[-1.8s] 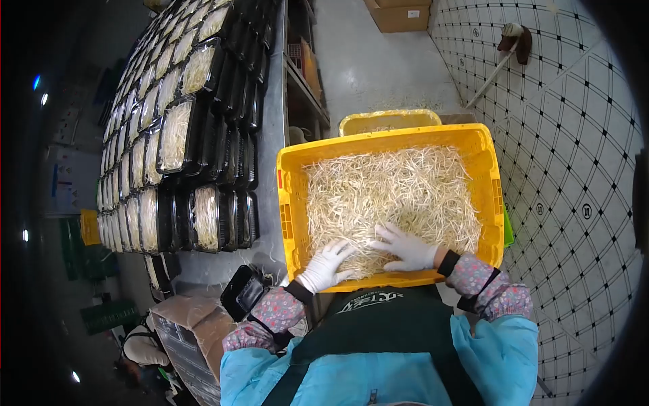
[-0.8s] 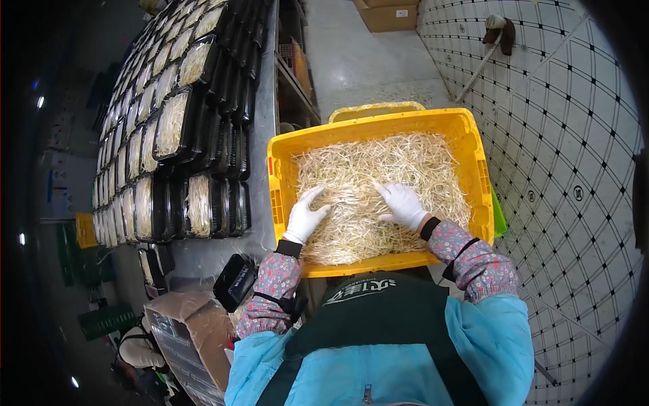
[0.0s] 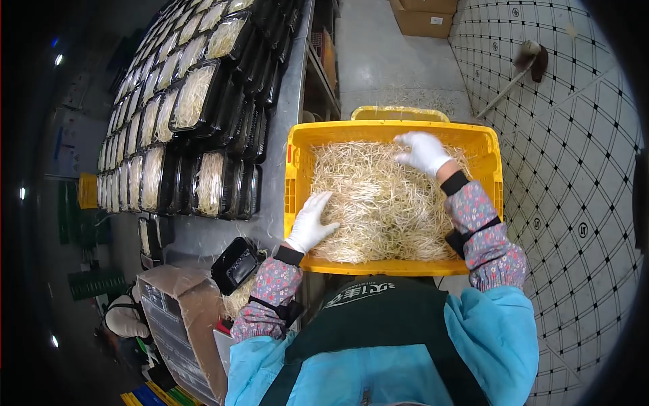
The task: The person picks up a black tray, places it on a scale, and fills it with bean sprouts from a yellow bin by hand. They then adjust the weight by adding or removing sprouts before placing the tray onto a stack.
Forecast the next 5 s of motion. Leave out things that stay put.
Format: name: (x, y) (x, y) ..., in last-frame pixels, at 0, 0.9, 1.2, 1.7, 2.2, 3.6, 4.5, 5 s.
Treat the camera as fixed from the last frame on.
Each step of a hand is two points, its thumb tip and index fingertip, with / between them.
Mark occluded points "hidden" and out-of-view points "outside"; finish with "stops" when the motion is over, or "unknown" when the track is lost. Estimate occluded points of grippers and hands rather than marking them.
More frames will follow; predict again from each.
left hand: (336, 223)/(329, 192) (349, 171)/(334, 144) (344, 243)/(344, 205) (335, 201)/(336, 183) (347, 242)/(343, 205) (338, 257)/(332, 207) (324, 242)/(322, 210) (351, 213)/(354, 162)
right hand: (396, 158)/(398, 140) (375, 165)/(383, 140) (376, 230)/(367, 212) (380, 199)/(376, 172) (374, 237)/(366, 204) (368, 255)/(345, 207) (395, 171)/(392, 146) (392, 201)/(395, 147)

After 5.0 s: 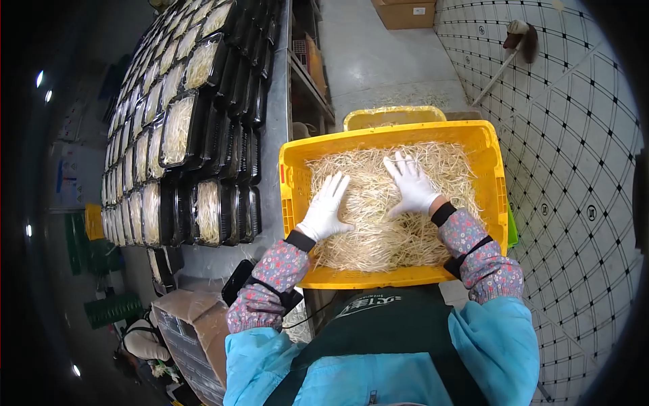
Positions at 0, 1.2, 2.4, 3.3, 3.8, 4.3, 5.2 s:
black plastic tray: (237, 280) (237, 280) (237, 280) (229, 339) (252, 393) (249, 387) (246, 381)
bunch of bean sprouts: hidden (364, 195) (362, 201) (273, 343) (246, 381) (247, 386) (245, 380)
left hand: (350, 227)/(347, 176) (354, 217)/(352, 203) (225, 304)/(222, 317) (238, 350)/(217, 350) (256, 396)/(246, 402) (250, 389)/(238, 389) (248, 386)/(239, 383)
right hand: (391, 210)/(388, 155) (365, 213)/(372, 172) (378, 217)/(370, 172) (248, 329)/(237, 322) (258, 386)/(247, 386) (250, 382)/(231, 380) (228, 370)/(224, 366)

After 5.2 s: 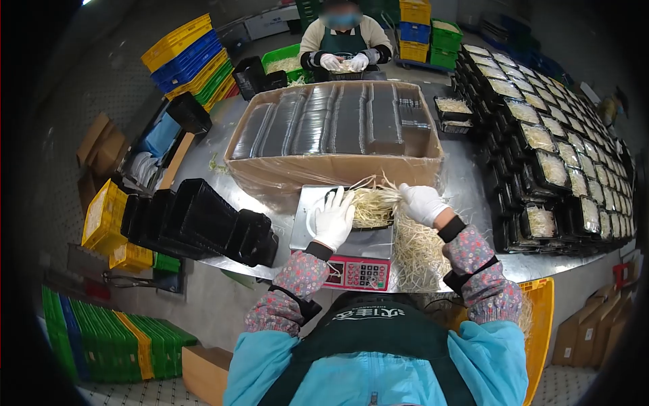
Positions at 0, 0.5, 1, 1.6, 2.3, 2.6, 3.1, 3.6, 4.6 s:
left hand: (352, 210)/(351, 194) (310, 199)/(315, 189) (351, 210)/(353, 194) (296, 188)/(286, 171) (369, 217)/(362, 192) (345, 215)/(338, 183) (291, 213)/(290, 199) (255, 247)/(254, 238) (325, 221)/(314, 196)
right hand: (403, 201)/(405, 195) (436, 234)/(439, 218) (371, 210)/(369, 204) (445, 229)/(441, 206) (405, 193)/(406, 193) (430, 199)/(433, 201) (325, 267)/(308, 250) (406, 266)/(404, 261) (414, 233)/(415, 220)

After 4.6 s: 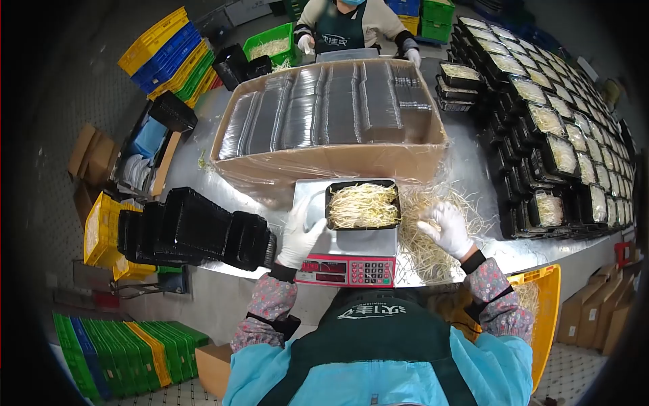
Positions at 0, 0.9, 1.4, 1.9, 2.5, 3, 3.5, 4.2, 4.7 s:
black plastic tray: (363, 205) (363, 205) (363, 205) (363, 205) (363, 205) (363, 205) (365, 206) (368, 205) (447, 247)
bunch of bean sprouts: (363, 205) (363, 205) (363, 205) (363, 205) (363, 205) (363, 205) (363, 205) (368, 207) (449, 249)
clear plastic lid: hidden hidden hidden (381, 129) (339, 166) (358, 185) (365, 204) (368, 204) (447, 246)
left hand: (323, 223)/(309, 197) (367, 221)/(362, 183) (376, 218)/(373, 190) (325, 187)/(322, 167) (298, 194)/(286, 174) (312, 207)/(301, 186) (333, 195)/(334, 193) (341, 229)/(341, 223) (416, 231)/(418, 213)
right hand: (420, 230)/(421, 216) (386, 203)/(390, 176) (359, 210)/(370, 175) (393, 137)/(395, 137) (398, 207)/(397, 188) (411, 188)/(411, 161) (385, 183)/(388, 182) (401, 219)/(410, 215) (464, 231)/(467, 224)

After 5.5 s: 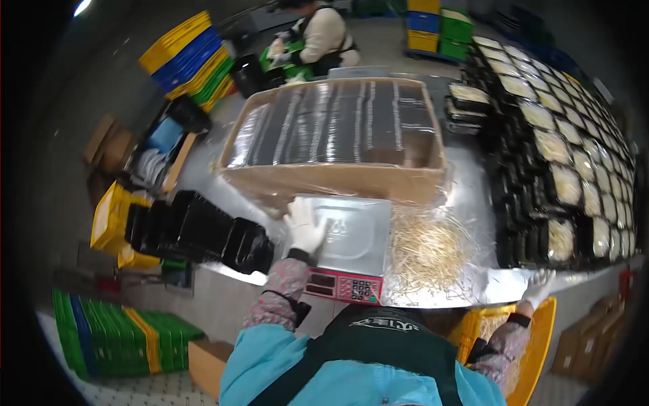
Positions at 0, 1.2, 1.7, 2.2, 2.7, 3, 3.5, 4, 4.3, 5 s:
black plastic tray: hidden (281, 172) (393, 208) (340, 209) (340, 209) (340, 209) (340, 209) (340, 209) (340, 209) (353, 212)
bunch of bean sprouts: (428, 249) (428, 249) (428, 249) (428, 249) (439, 242) (445, 241) (452, 249) (432, 240) (431, 239) (440, 231)
left hand: (325, 219)/(306, 199) (292, 200)/(292, 197) (383, 234)/(394, 232) (391, 286)/(406, 243) (425, 262)/(445, 219) (438, 251)/(441, 224) (437, 257)/(461, 239) (425, 262)/(422, 245) (421, 264)/(414, 241) (324, 209)/(323, 207)
right hand: (553, 274)/(548, 269) (491, 286)/(490, 281) (469, 387)/(470, 386) (421, 293)/(457, 259) (451, 256)/(456, 227) (461, 252)/(460, 245) (458, 243)/(466, 221) (433, 265)/(454, 224) (438, 256)/(454, 221) (445, 252)/(468, 213)

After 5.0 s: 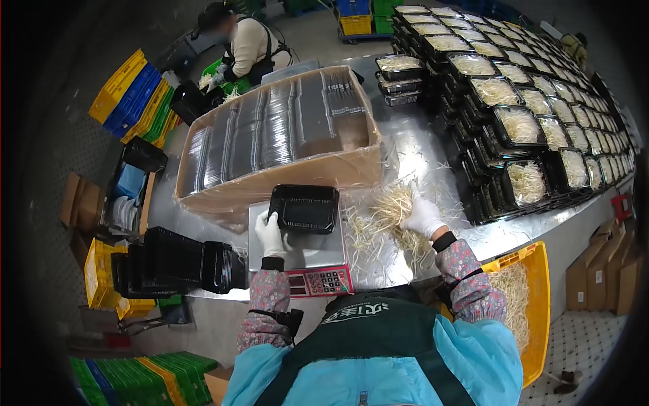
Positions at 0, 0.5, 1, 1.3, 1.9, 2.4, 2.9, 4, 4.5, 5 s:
black plastic tray: (303, 209) (365, 182) (305, 222) (307, 221) (312, 216) stops
bunch of bean sprouts: (393, 206) (365, 206) (335, 207) (320, 216) (322, 212) (322, 212) (322, 212) (322, 212) (322, 212) hidden
left hand: (275, 213)/(273, 211) (370, 196)/(370, 171) (304, 227)/(286, 203) (303, 224)/(293, 205) (303, 225)/(294, 206) (255, 236)/(237, 213) (282, 262)/(254, 219) (308, 245)/(291, 200) (315, 234)/(302, 192) (322, 234)/(305, 200)
right hand: (404, 226)/(418, 181) (373, 203)/(377, 187) (307, 233)/(296, 214) (336, 237)/(311, 193) (346, 202)/(346, 197) (419, 212)/(423, 211) (352, 171)/(349, 162) (353, 230)/(356, 202) (370, 199)/(371, 200) (302, 225)/(304, 195)

